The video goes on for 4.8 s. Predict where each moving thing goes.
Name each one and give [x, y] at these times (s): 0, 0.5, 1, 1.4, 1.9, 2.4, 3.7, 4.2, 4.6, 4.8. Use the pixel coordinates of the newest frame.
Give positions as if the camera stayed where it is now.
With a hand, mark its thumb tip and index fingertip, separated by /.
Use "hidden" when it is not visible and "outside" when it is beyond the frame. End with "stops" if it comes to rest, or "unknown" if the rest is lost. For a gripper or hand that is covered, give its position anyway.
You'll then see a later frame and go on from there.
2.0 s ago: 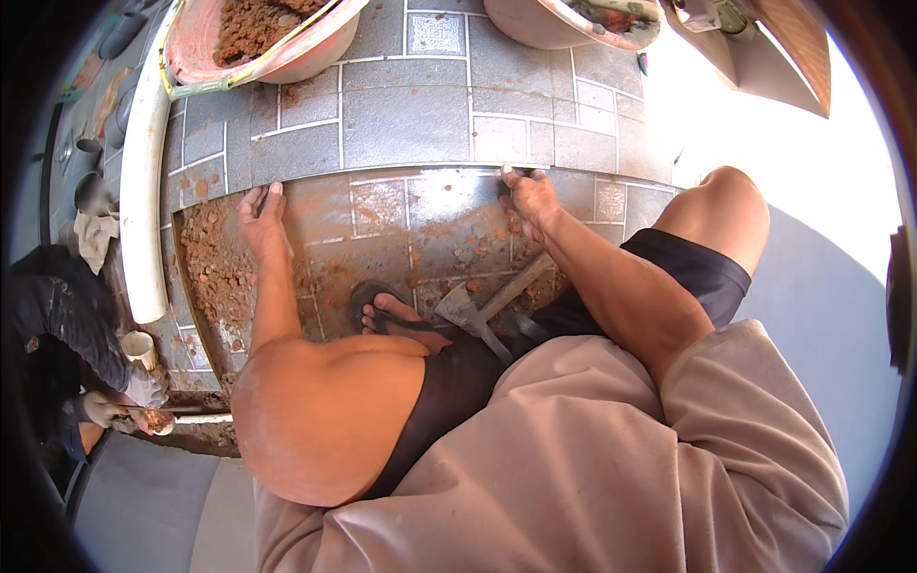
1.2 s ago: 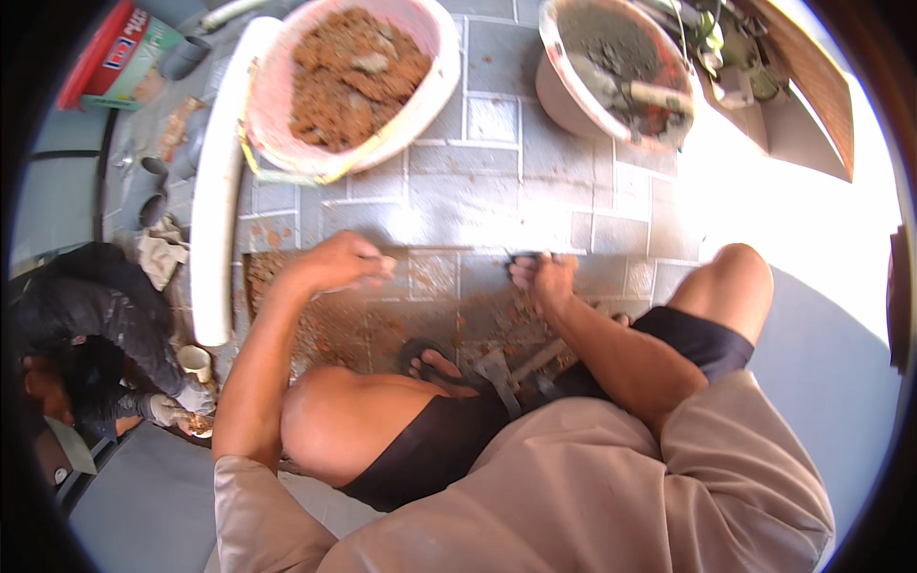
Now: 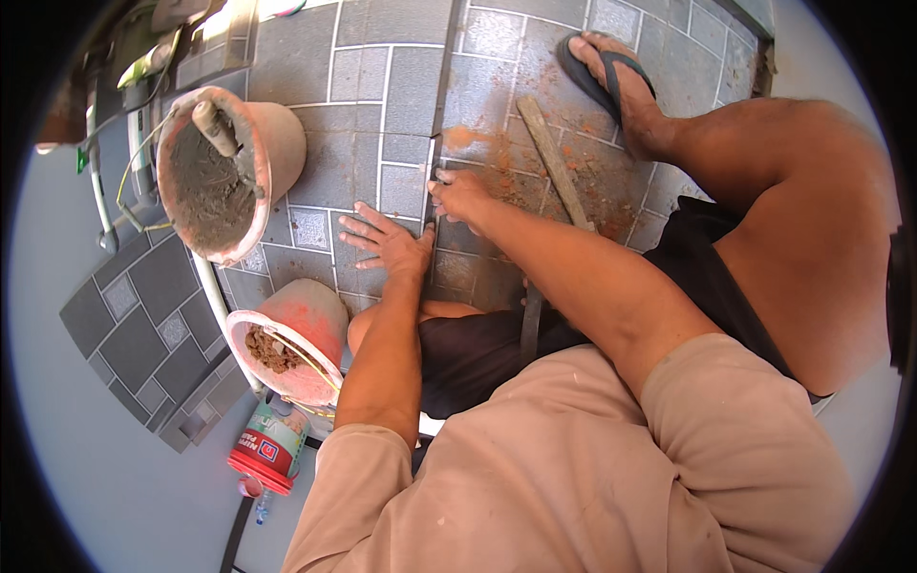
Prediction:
long gray patterned tile strip: [401, 229] [399, 223] [397, 217] [394, 243] [407, 250] [412, 233] [453, 242] [318, 167] [280, 325] [291, 326]
right hand: [427, 187]/[437, 175] [431, 178]/[440, 153] [420, 173]/[445, 144] [425, 172]/[444, 143] [438, 168]/[450, 132] [432, 171]/[452, 128] [485, 141]/[480, 137] [293, 166]/[291, 115] [394, 255]/[419, 240] [428, 279]/[436, 262]

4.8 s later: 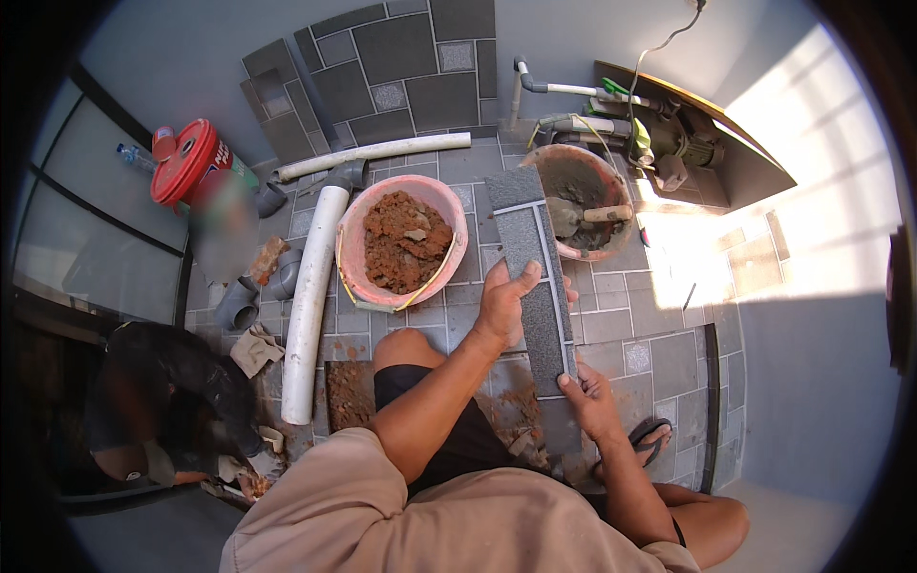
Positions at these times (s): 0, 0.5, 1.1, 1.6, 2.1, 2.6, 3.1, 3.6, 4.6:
long gray patterned tile strip: [539, 289] [517, 277] [519, 241] [524, 227] [479, 222] [505, 233] [461, 279] [437, 329] [385, 416]
hatchet with wooden handle: [556, 433] [556, 433] [552, 440] [556, 443] [611, 391] [590, 335] [507, 319] [485, 363] [422, 447]
left hand: [538, 260]/[553, 263] [520, 257]/[531, 267] [522, 216]/[519, 214] [534, 232]/[525, 216] [489, 232]/[485, 214] [513, 252]/[514, 236] [463, 324]/[455, 315] [445, 363]/[431, 359] [377, 417]/[358, 404]
right hand: [564, 375]/[555, 375] [598, 356]/[589, 361] [573, 414]/[579, 415] [552, 437]/[551, 432] [606, 409]/[611, 398] [621, 285]/[619, 306] [528, 257]/[522, 266] [496, 320]/[496, 323] [465, 351]/[453, 331]

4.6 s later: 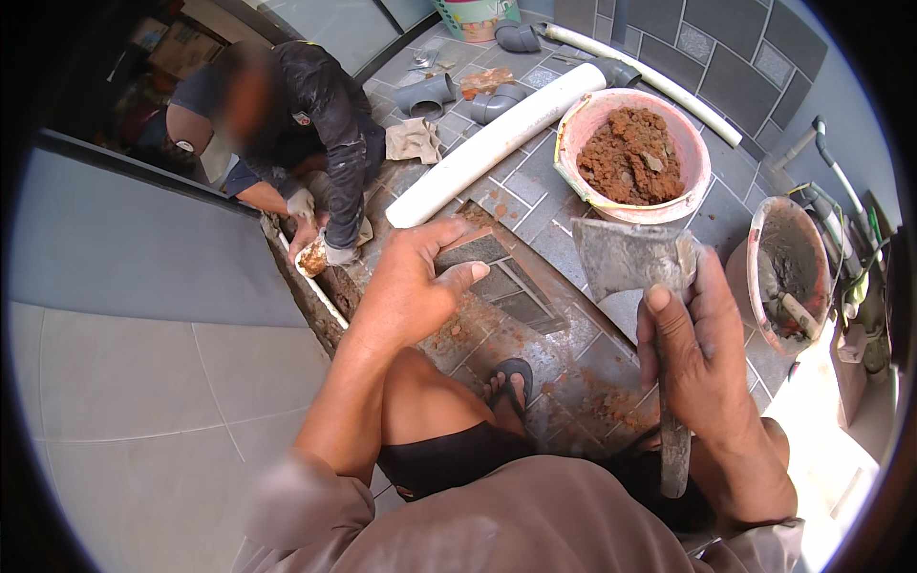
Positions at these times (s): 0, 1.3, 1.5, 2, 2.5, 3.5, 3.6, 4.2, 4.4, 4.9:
long gray patterned tile strip: [496, 281] [482, 305] [484, 307] [475, 304] [512, 294] [148, 403] [160, 404] [445, 258] [487, 270] [573, 265]
hatchet with wooden handle: [668, 322] [545, 367] [566, 355] [599, 318] [687, 318] [649, 305] stops
left hand: [488, 273]/[480, 246] [458, 297]/[453, 280] [459, 296]/[454, 278] [454, 286]/[459, 258] [492, 256]/[495, 240] [589, 290]/[585, 251] [589, 294]/[586, 252] [581, 383]/[574, 354] [586, 452]/[582, 440] [575, 444]/[572, 435]
right hand: [657, 287]/[655, 257] [538, 250]/[551, 214] [539, 252]/[552, 228] [573, 249]/[584, 217] [670, 315]/[652, 279] [603, 319]/[597, 289] [600, 323]/[593, 295] [606, 258]/[605, 246] [618, 263]/[623, 253] [630, 253]/[642, 247]

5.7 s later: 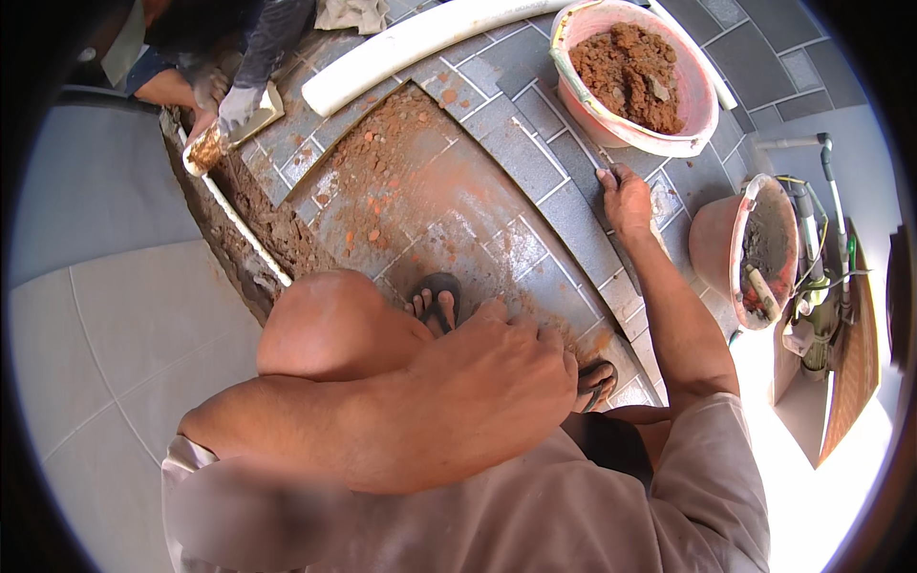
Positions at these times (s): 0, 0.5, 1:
long gray patterned tile strip: [583, 172] [602, 192] [602, 192]
hatchet with wooden handle: [652, 229] [674, 253] [656, 252]
left hand: [521, 388]/[514, 377] [431, 213]/[431, 193] [483, 301]/[479, 277]
right hand: [601, 173]/[610, 169] [662, 226]/[663, 223] [649, 253]/[650, 251]

